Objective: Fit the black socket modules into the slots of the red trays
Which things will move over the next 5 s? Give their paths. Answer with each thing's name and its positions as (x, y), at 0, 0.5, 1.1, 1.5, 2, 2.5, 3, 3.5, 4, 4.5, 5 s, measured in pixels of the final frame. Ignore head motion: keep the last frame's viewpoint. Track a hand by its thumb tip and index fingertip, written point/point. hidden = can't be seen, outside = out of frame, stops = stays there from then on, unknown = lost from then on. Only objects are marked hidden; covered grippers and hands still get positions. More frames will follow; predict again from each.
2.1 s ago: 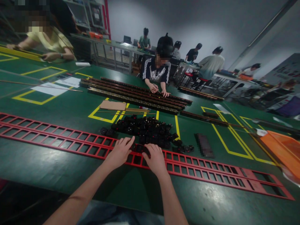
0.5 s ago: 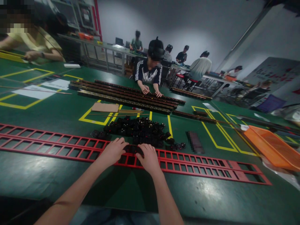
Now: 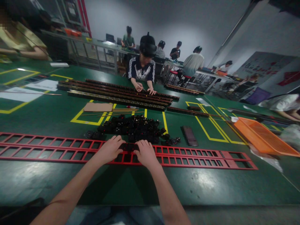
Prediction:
black socket module: (90, 134) (90, 134) (90, 134) (90, 134) (90, 134) (90, 134) (94, 134) (115, 139) (116, 139) (117, 141) (119, 141)
left hand: (121, 148)/(125, 144) (133, 148)/(135, 144) (132, 148)/(134, 144) (132, 148)/(134, 143) (131, 148)/(133, 144) (111, 139)/(112, 133) (102, 135)/(101, 130) (119, 141)/(117, 137) (119, 143)/(121, 131) (122, 145)/(123, 133) (122, 144)/(123, 134)
right hand: (135, 150)/(135, 145) (146, 149)/(144, 143) stops

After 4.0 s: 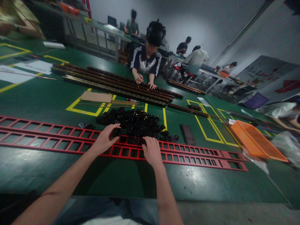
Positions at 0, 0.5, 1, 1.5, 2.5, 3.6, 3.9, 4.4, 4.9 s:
black socket module: (115, 132) (116, 134) (117, 134) (117, 134) (121, 138) stops
black socket module: (90, 127) (90, 127) (90, 127) (90, 127) (90, 127) (90, 127) (90, 127) (89, 125) (106, 131)
left hand: (117, 136)/(120, 125) (121, 139)/(122, 127) (120, 138)/(122, 128) (120, 137)/(123, 128) (122, 142)/(127, 135) (123, 141)/(127, 135) (118, 138)/(121, 132) (91, 125)/(91, 120) (112, 132)/(106, 129)

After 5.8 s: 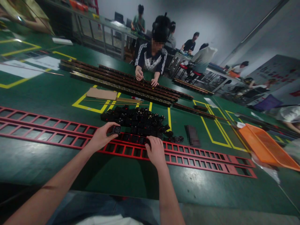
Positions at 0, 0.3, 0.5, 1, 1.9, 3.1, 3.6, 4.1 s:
black socket module: (115, 129) (114, 131) (111, 133) (114, 132) (117, 135) stops
left hand: (118, 134)/(118, 126) (119, 135)/(118, 122) (120, 137)/(119, 126) (116, 131)/(120, 125) (122, 139)/(121, 132) (120, 138)/(122, 133) (114, 137)/(116, 130) (113, 136)/(114, 131)

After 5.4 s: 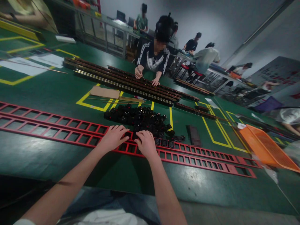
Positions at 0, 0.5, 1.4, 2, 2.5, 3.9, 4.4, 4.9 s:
left hand: (128, 136)/(129, 130) (128, 136)/(129, 130) (128, 137)/(132, 130) (127, 135)/(130, 128) (127, 134)/(130, 129) (127, 134)/(127, 132) (126, 134)/(131, 129) (123, 131)/(127, 124)

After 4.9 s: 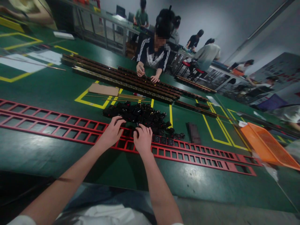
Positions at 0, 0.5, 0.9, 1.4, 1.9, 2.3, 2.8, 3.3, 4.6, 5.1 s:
black socket module: (121, 124) (123, 130) (123, 129) (127, 131) stops
left hand: (122, 128)/(126, 122) (126, 134)/(124, 126) (126, 134)/(126, 125) (128, 135)/(128, 129) (127, 135)/(128, 128) (125, 135)/(130, 128) stops
right hand: (136, 131)/(134, 129) (142, 130)/(136, 128) (141, 130)/(136, 129) (135, 132)/(132, 130) (131, 135)/(129, 128) (130, 136)/(129, 127) (129, 135)/(129, 128) stops

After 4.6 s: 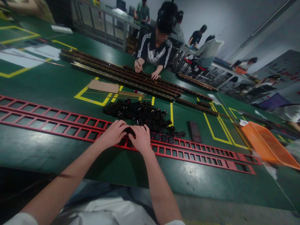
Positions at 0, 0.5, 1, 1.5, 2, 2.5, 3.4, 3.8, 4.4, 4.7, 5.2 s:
black socket module: hidden hidden hidden hidden (112, 115) (112, 115) (113, 118) (115, 118) (118, 124) (118, 126) (118, 128)
left hand: (126, 131)/(131, 127) (126, 131)/(131, 127) (126, 131)/(131, 127) (121, 125)/(124, 118) (116, 119)/(117, 114) (115, 115)/(116, 112) (118, 119)/(119, 113) (119, 121)/(118, 114) (119, 124)/(124, 123) (120, 125)/(125, 123) (121, 130)/(125, 125)

